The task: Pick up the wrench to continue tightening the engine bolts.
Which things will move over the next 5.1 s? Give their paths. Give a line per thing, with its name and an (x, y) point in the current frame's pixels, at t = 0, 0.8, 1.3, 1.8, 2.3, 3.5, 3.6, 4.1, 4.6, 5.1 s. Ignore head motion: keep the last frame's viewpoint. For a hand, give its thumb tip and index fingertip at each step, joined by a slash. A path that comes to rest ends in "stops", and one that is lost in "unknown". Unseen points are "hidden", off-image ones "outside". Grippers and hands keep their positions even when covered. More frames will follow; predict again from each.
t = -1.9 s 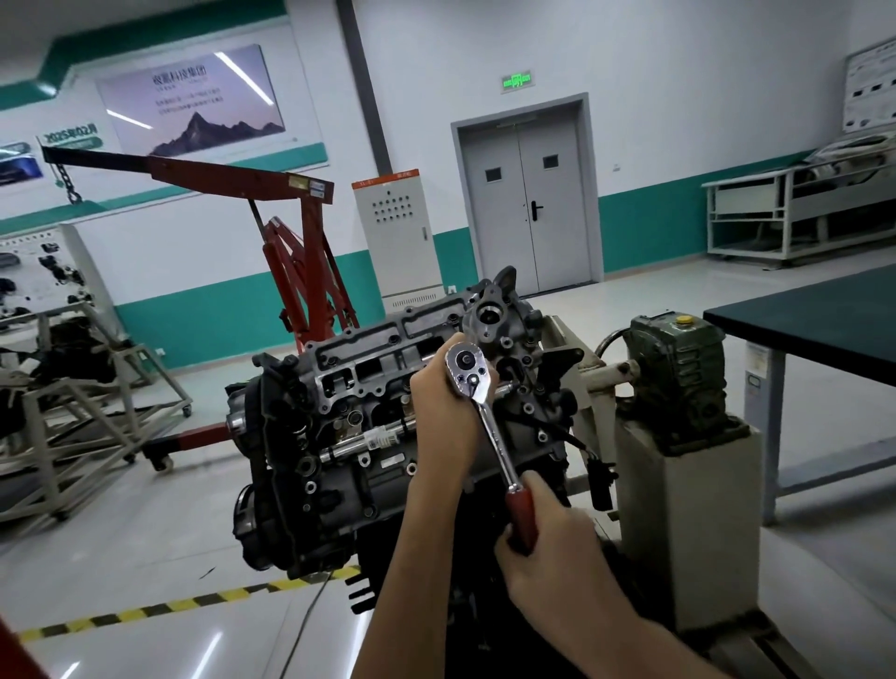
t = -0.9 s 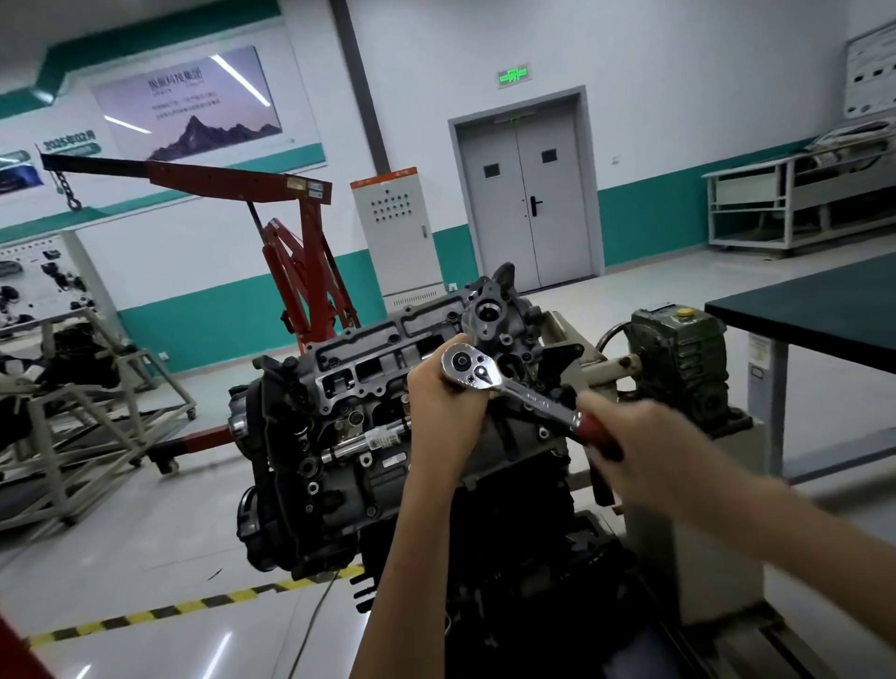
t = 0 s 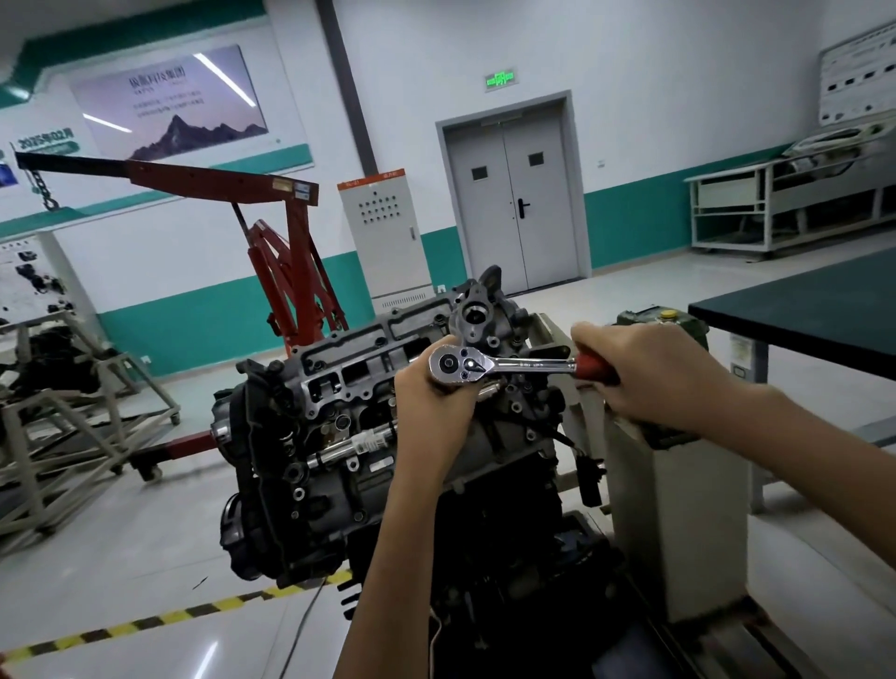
chrome ratchet wrench with red handle: (526, 365) (518, 368) (485, 442) (513, 401) (519, 389) (501, 432) (481, 440) (525, 373) (502, 433) (508, 435)
left hand: (479, 366)/(465, 384) (468, 371)/(456, 388) (461, 372)/(461, 383) (469, 370)/(458, 385) (468, 373)/(463, 381) (473, 365)/(467, 375) (468, 365)/(463, 379) (473, 366)/(466, 380) (460, 377)/(458, 383) (477, 371)/(472, 376)
right hand: (585, 376)/(579, 360) (581, 378)/(571, 357) (494, 536)/(496, 509) (566, 452)/(556, 426) (576, 424)/(569, 403) (518, 512)/(517, 484) (477, 543)/(488, 533) (587, 392)/(576, 372) (531, 510)/(521, 472) (528, 512)/(526, 487)

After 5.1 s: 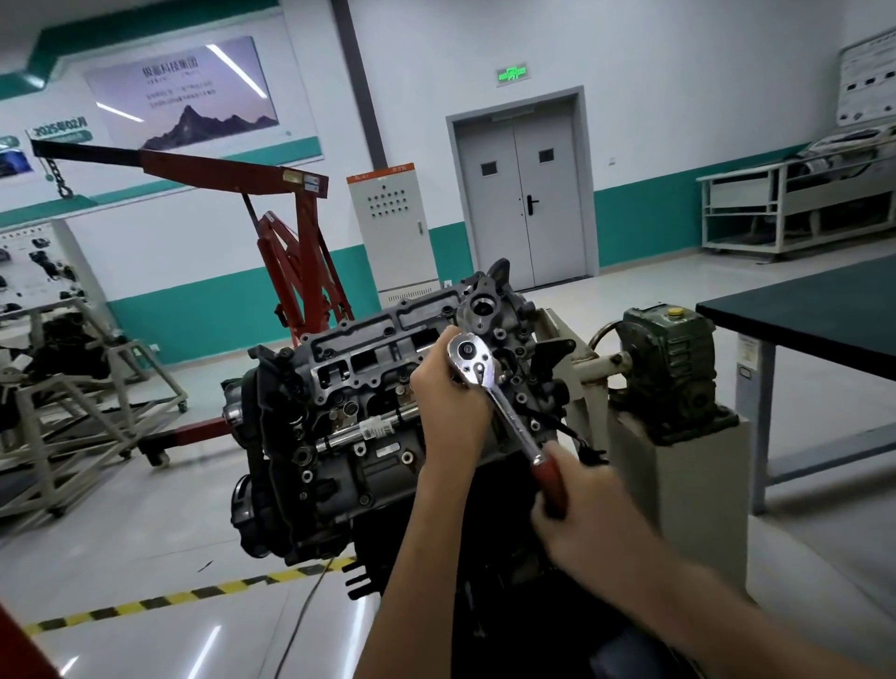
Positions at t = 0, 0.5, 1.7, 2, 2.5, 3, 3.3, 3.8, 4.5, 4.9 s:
chrome ratchet wrench with red handle: (514, 423) (530, 362) (488, 431) (521, 390) (492, 428) (530, 366) (490, 426) (525, 372) (532, 360) (489, 429)
right hand: (531, 498)/(530, 473) (595, 380)/(585, 360) (480, 527)/(488, 502) (578, 439)/(567, 417) (488, 525)/(494, 508) (599, 392)/(586, 375) (491, 526)/(496, 509) (587, 402)/(575, 384) (598, 382)/(588, 364) (490, 528)/(494, 504)

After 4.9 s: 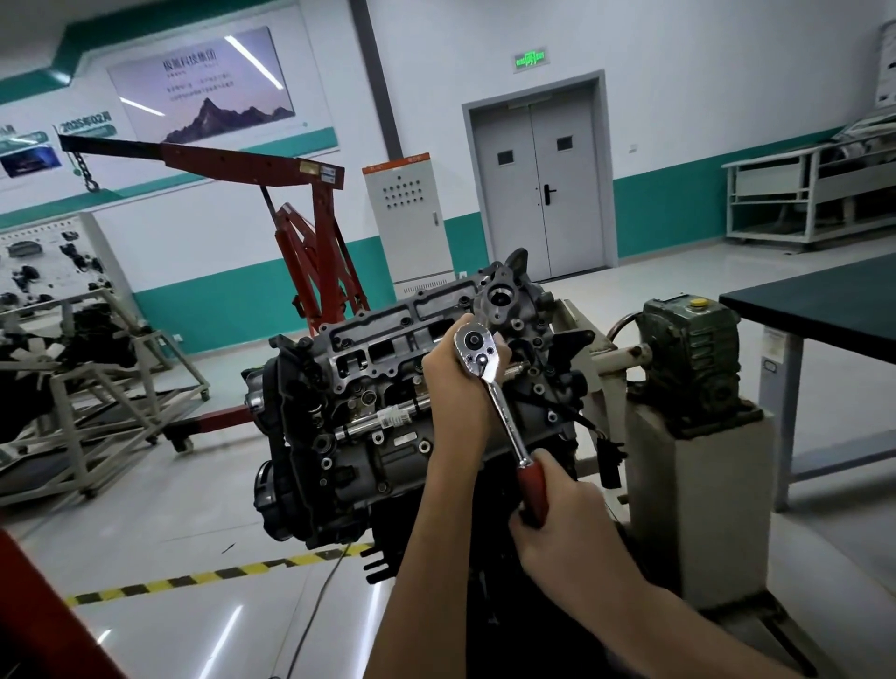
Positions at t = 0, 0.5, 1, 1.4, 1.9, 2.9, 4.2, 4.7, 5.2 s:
chrome ratchet wrench with red handle: (507, 419) (542, 387) (548, 375) (522, 413) (547, 353) (535, 387) (543, 365) (506, 417) (547, 371)
left hand: (497, 343)/(487, 354) (506, 353)/(496, 355) (501, 352)/(492, 361) (504, 348)/(493, 356) (496, 346)/(487, 358) (500, 344)/(493, 354) (501, 352)/(487, 361) (509, 350)/(493, 359) (514, 355)/(499, 356)
right hand: (507, 517)/(512, 493) (588, 454)/(577, 430) (606, 420)/(594, 397) (535, 496)/(536, 466) (615, 379)/(604, 352) (566, 445)/(570, 435) (596, 397)/(583, 385) (495, 492)/(495, 479) (594, 410)/(579, 392)

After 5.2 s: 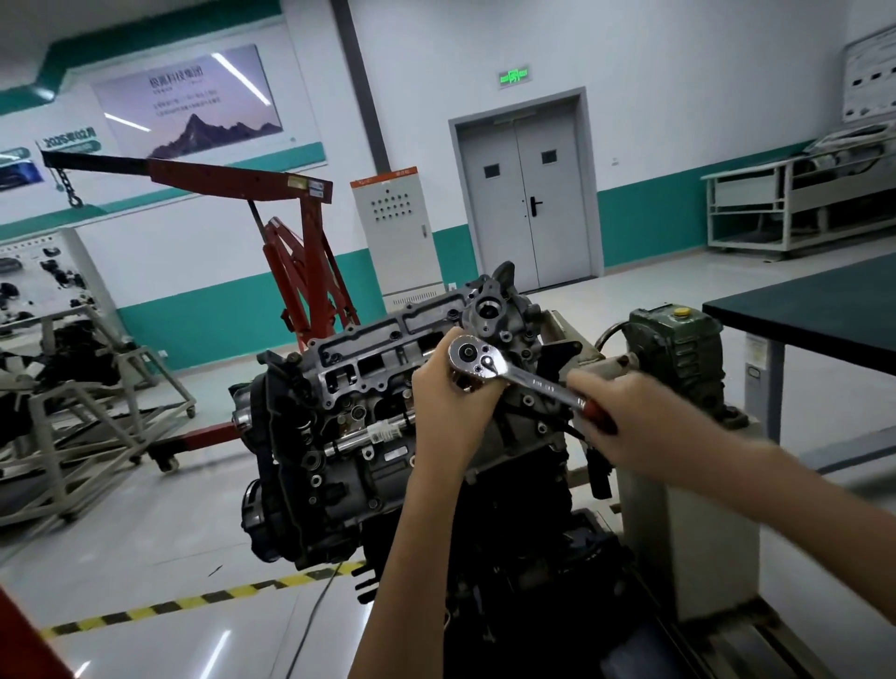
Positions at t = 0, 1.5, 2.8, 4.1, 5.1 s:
chrome ratchet wrench with red handle: (535, 384) (528, 388) (531, 374) (490, 427) (532, 385)
left hand: (502, 368)/(488, 370) (487, 366)/(477, 376) (485, 363)/(478, 376) (484, 358)/(474, 371) (491, 367)/(484, 374)
right hand: (582, 421)/(567, 403) (575, 424)/(562, 407) (588, 401)/(575, 391) (489, 511)/(490, 484) (591, 427)/(573, 407)

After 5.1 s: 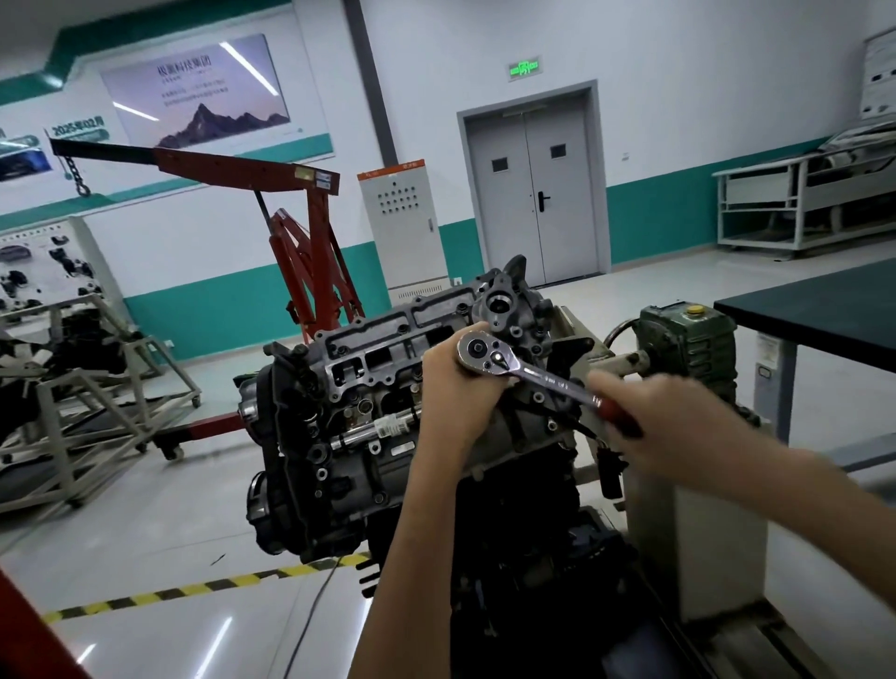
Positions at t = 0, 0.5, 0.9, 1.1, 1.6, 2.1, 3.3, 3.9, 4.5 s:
chrome ratchet wrench with red handle: (546, 382) (504, 431) (552, 353) (542, 398) (546, 371) (501, 426) (544, 353) (543, 389) (509, 428)
right hand: (605, 426)/(588, 405) (484, 523)/(491, 494) (616, 368)/(608, 350) (581, 454)/(570, 428) (607, 403)/(594, 383) (497, 516)/(504, 498) (602, 367)/(597, 350) (597, 444)/(581, 418) (505, 523)/(513, 510)

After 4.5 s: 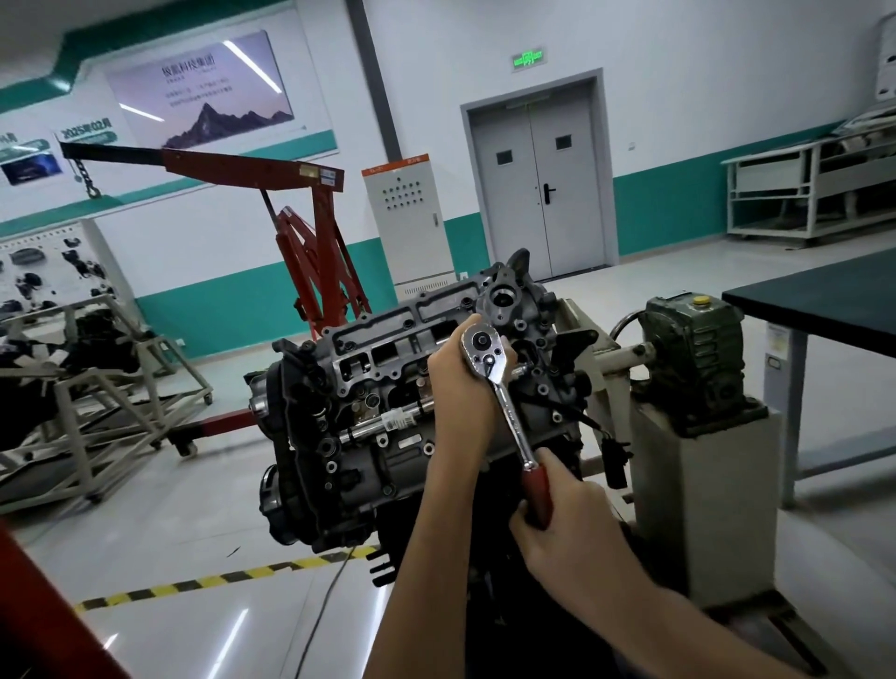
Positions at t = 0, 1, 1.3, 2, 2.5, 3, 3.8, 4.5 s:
chrome ratchet wrench with red handle: (512, 419) (551, 376) (547, 383) (552, 362) (536, 397) (511, 420) (508, 417) (524, 411)
right hand: (510, 512)/(516, 498) (608, 431)/(588, 410) (593, 437)/(582, 421) (615, 388)/(597, 371) (580, 469)/(565, 436) (504, 512)/(507, 486) (505, 513)/(515, 506) (533, 494)/(529, 464)

